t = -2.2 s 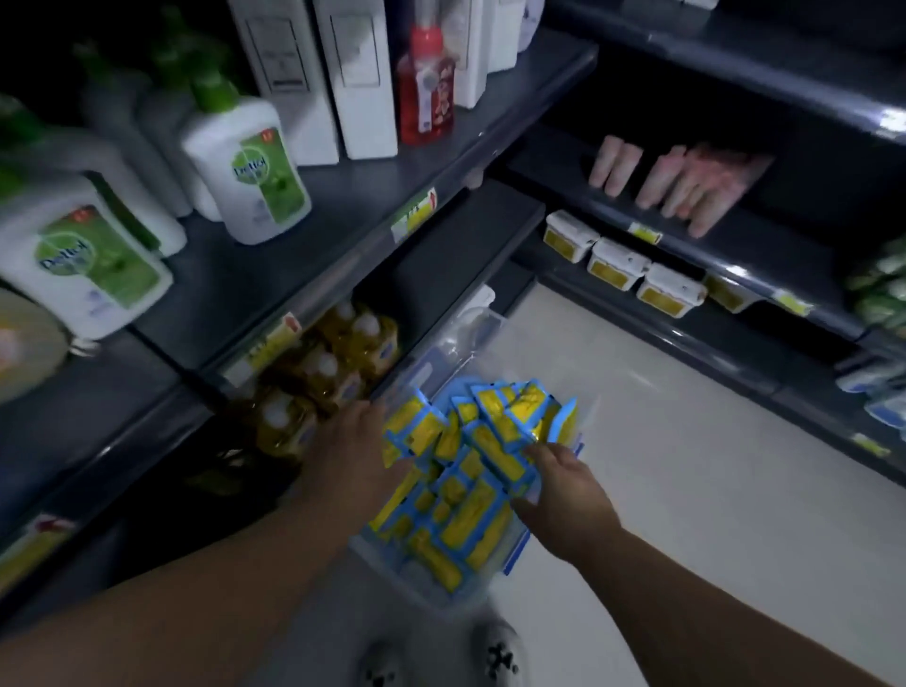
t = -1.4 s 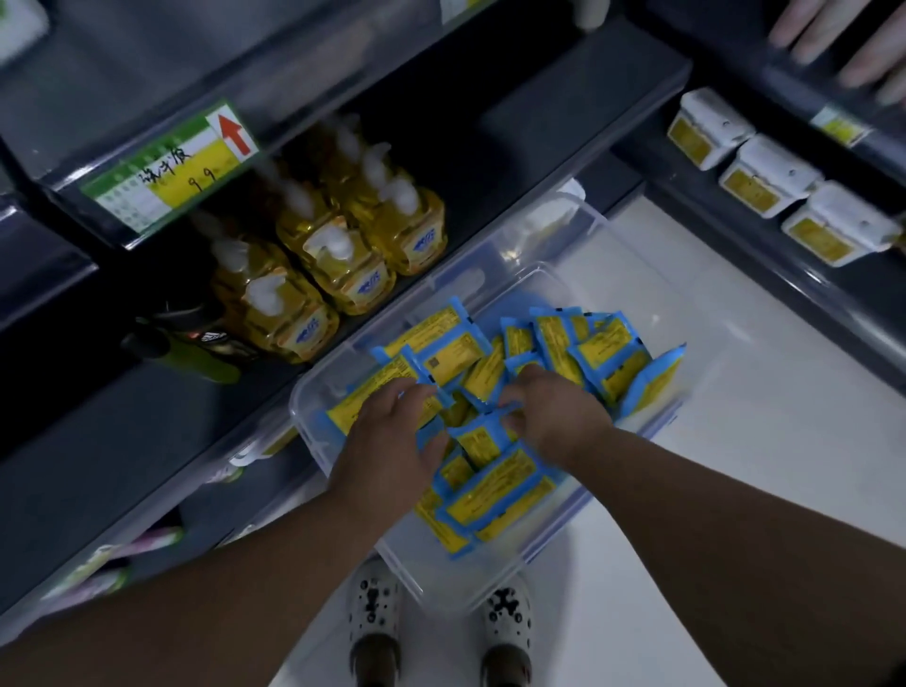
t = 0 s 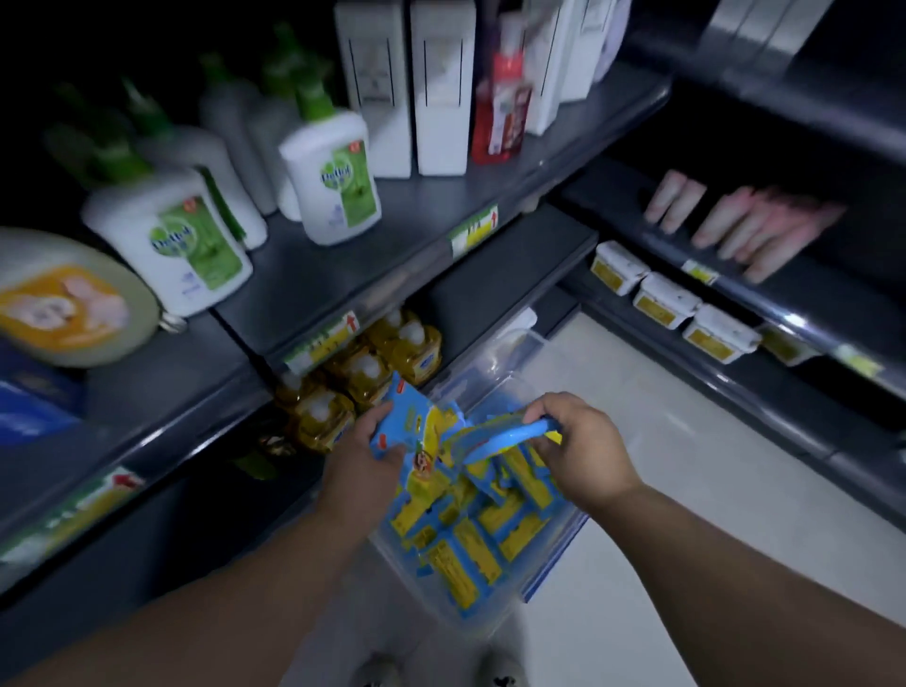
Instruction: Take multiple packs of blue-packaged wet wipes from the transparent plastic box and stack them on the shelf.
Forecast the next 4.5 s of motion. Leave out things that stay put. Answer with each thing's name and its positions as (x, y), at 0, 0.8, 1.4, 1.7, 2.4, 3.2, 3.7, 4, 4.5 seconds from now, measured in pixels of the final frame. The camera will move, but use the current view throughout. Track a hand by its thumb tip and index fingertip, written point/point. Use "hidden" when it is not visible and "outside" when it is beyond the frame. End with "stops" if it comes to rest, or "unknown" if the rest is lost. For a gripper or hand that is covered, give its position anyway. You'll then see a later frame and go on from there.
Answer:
blue and yellow wet wipes pack: (411, 429) (105, 598) hidden hidden hidden hidden hidden hidden hidden
blue and yellow wet wipes pack: (503, 439) (452, 515) hidden hidden hidden hidden hidden hidden hidden
left hand: (403, 440)/(394, 399) (31, 665)/outside unknown
right hand: (536, 444)/(523, 427) (532, 552)/(581, 592) unknown

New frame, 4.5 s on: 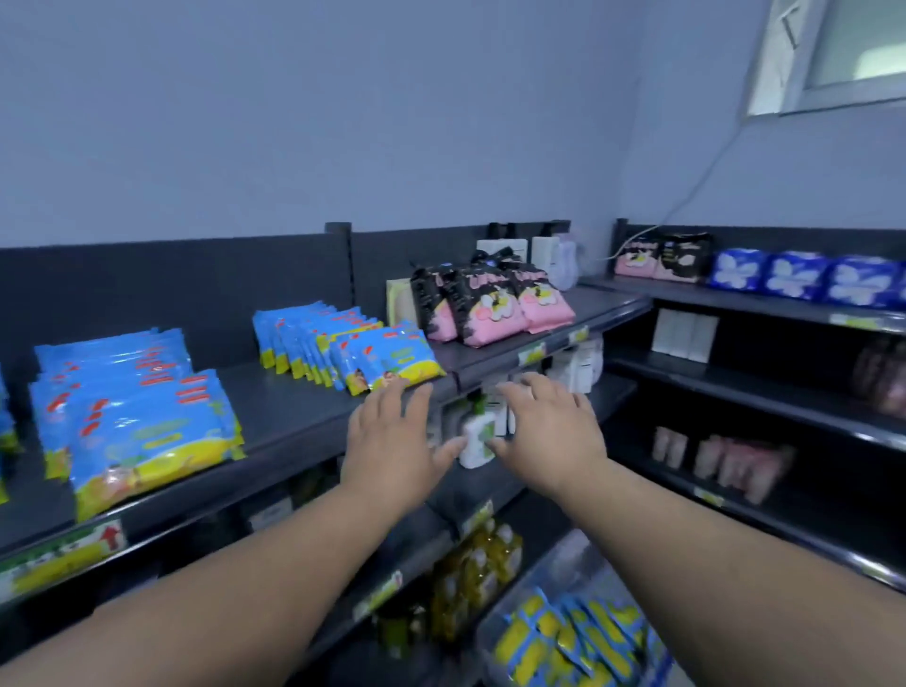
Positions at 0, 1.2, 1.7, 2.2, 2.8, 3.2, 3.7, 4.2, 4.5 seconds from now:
blue and yellow wet wipes pack: hidden hidden hidden hidden hidden (575, 603) (559, 520) (561, 491) (529, 492)
blue and yellow wet wipes pack: hidden hidden hidden (598, 604) (609, 600) (600, 587) (594, 494) (619, 473) (582, 479)
left hand: (465, 428)/(427, 371) (563, 551)/(539, 517) (546, 654)/(533, 614) (542, 665)/(546, 620) (577, 628)/(578, 604) (561, 601)/(568, 574) (545, 492)/(542, 480) (543, 480)/(516, 450) (509, 479)/(475, 443)
right hand: (483, 432)/(496, 377) (623, 572)/(629, 545) (597, 648)/(588, 620) (608, 632)/(595, 604) (614, 628)/(603, 616) (616, 603)/(601, 588) (611, 494)/(606, 484) (651, 475)/(647, 462) (607, 476)/(597, 468)

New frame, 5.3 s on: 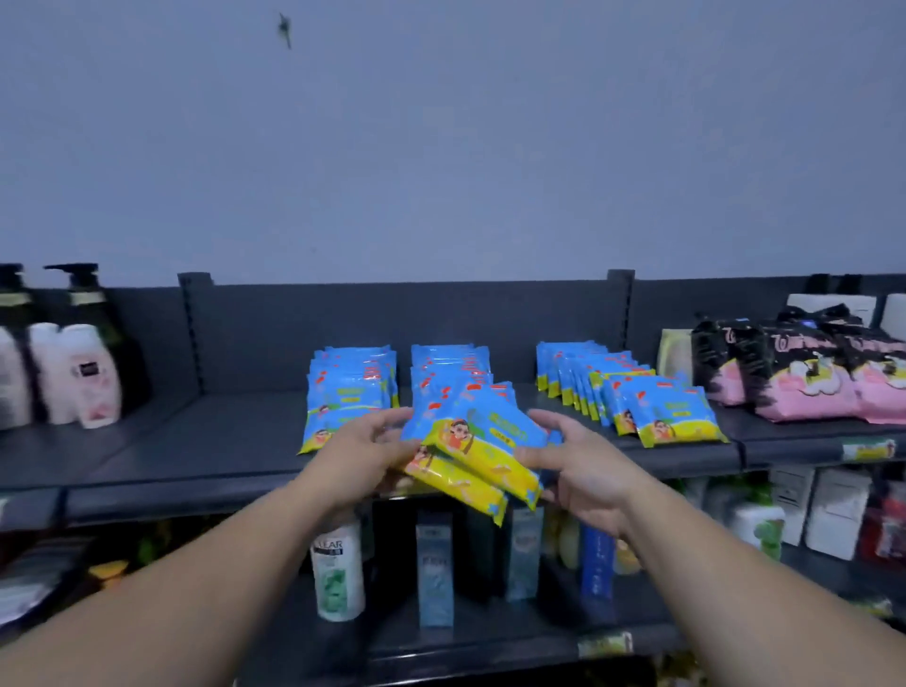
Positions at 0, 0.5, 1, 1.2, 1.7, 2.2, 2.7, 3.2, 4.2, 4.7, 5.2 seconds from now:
blue and yellow wet wipes pack: (453, 480) (344, 437) (337, 443) (346, 451) hidden hidden hidden hidden hidden hidden hidden
blue and yellow wet wipes pack: (484, 442) (372, 399) (352, 422) (352, 423) (352, 411) (355, 415) (347, 418) stops
left hand: (420, 446)/(420, 418) (316, 426)/(318, 405) (337, 411)/(317, 427) (338, 425)/(318, 414) (341, 423)/(313, 385) (351, 431)/(315, 368) (424, 406)/(394, 348) (670, 510)/(638, 428) outside outside outside
right hand: (510, 459)/(519, 415) (386, 397)/(411, 359) (367, 419)/(387, 390) (364, 424)/(382, 387) (371, 415)/(383, 370) (374, 415)/(391, 368) (428, 397)/(446, 345) (709, 514)/(749, 457) outside outside outside

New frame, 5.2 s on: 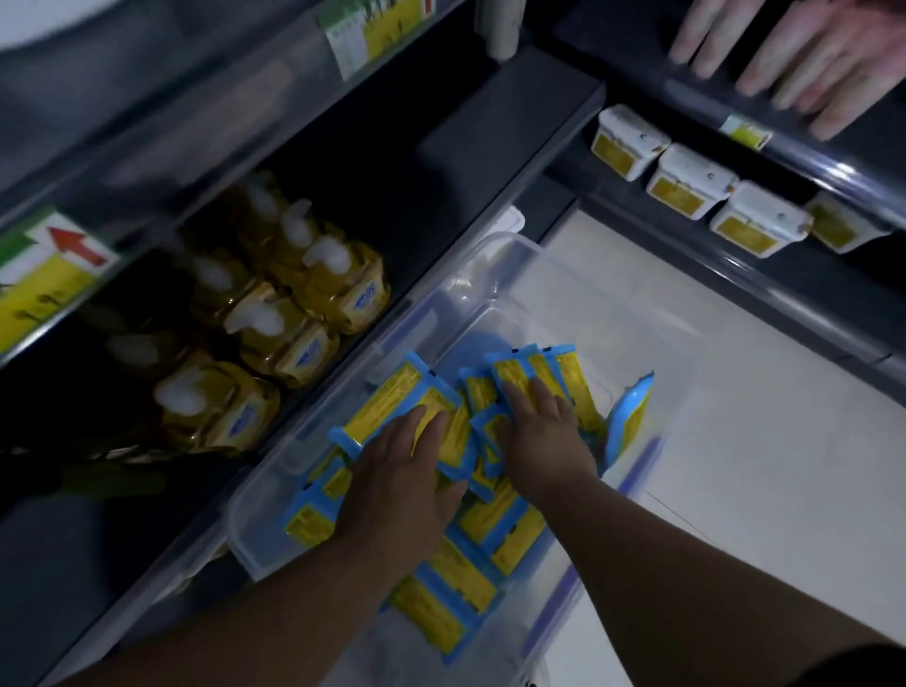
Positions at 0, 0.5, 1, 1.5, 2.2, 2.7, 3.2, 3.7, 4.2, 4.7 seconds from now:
blue and yellow wet wipes pack: hidden (502, 398) (451, 405) (405, 386) hidden hidden hidden hidden hidden hidden
blue and yellow wet wipes pack: hidden hidden (493, 461) (496, 405) hidden hidden hidden hidden hidden hidden
left hand: (466, 466)/(441, 395) (476, 436)/(467, 352) (418, 413)/(409, 384) (356, 389)/(377, 347) unknown
right hand: (504, 417)/(508, 373) (547, 428)/(501, 373) (464, 484)/(499, 408) (540, 427)/(517, 351) unknown

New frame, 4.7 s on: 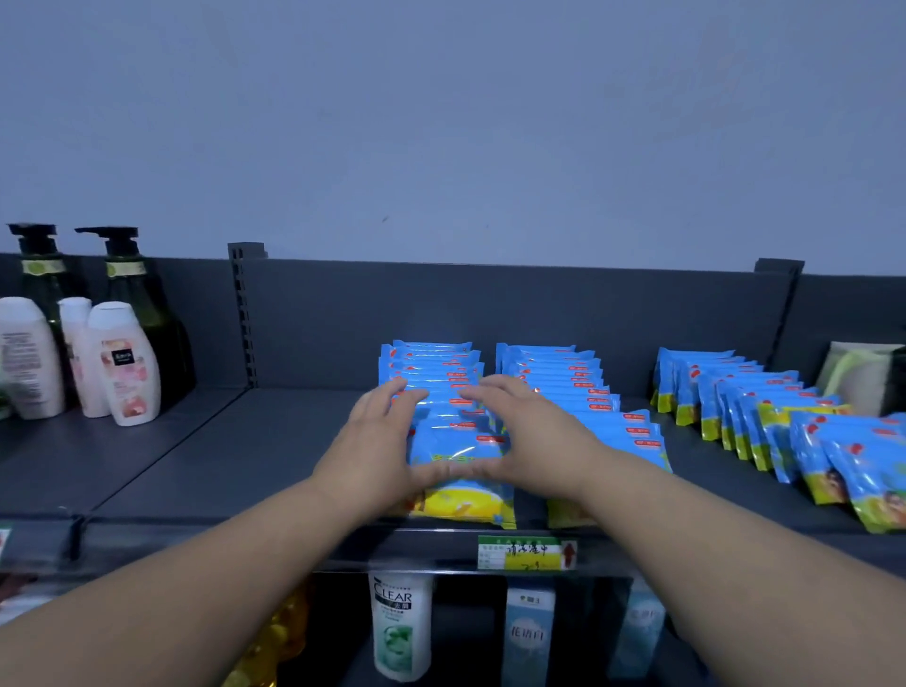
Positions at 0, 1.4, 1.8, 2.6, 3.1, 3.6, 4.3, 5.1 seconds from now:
left hand: (463, 466)/(427, 383) outside outside outside outside outside outside outside
right hand: (454, 466)/(456, 383) outside outside outside outside outside outside outside

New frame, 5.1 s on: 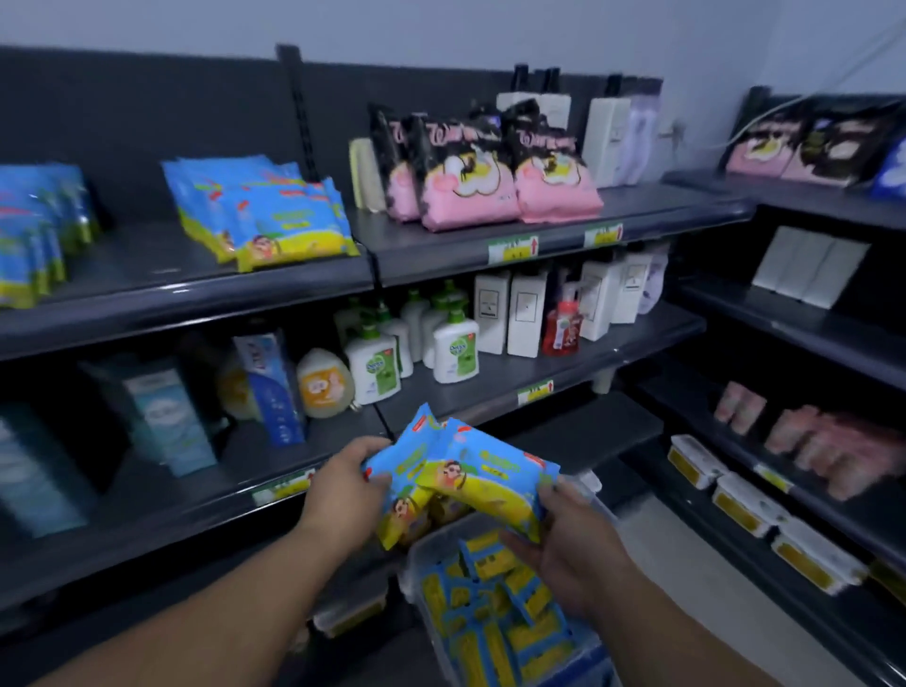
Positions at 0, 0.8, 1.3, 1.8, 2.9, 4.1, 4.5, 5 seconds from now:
blue and yellow wet wipes pack: (406, 475) outside hidden outside outside hidden hidden hidden
blue and yellow wet wipes pack: (488, 477) outside outside outside outside outside outside outside
left hand: (384, 472)/(393, 448) outside unknown
right hand: (538, 486)/(527, 477) outside outside outside outside outside outside outside

